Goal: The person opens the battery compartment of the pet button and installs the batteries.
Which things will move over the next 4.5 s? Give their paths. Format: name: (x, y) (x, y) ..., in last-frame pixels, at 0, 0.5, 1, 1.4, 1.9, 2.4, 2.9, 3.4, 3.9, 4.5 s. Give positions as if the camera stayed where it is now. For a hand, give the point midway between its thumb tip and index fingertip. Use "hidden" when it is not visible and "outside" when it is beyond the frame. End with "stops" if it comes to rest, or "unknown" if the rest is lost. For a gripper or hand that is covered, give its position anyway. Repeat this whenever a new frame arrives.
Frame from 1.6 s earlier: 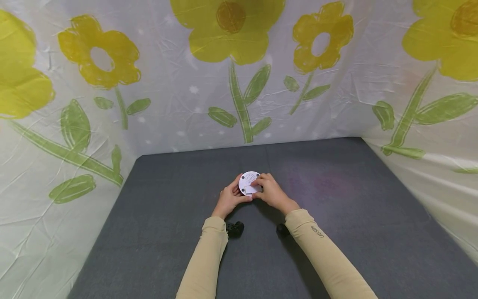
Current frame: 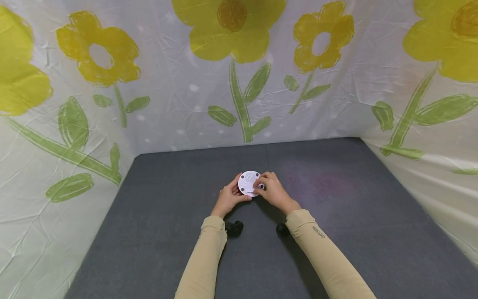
round blue and white pet button: (251, 184) (251, 183) (251, 184) (251, 184) (253, 185) (255, 181) (255, 174) (257, 180) (258, 182) (258, 184)
left hand: (241, 184) (242, 184) (242, 185) (242, 185) (243, 187) (246, 180) (245, 173) (248, 179) (250, 183) (250, 184)
right hand: (249, 189) (252, 181) (253, 182) (253, 182) (256, 181) (260, 174) (259, 169) (258, 179) (259, 182) (260, 183)

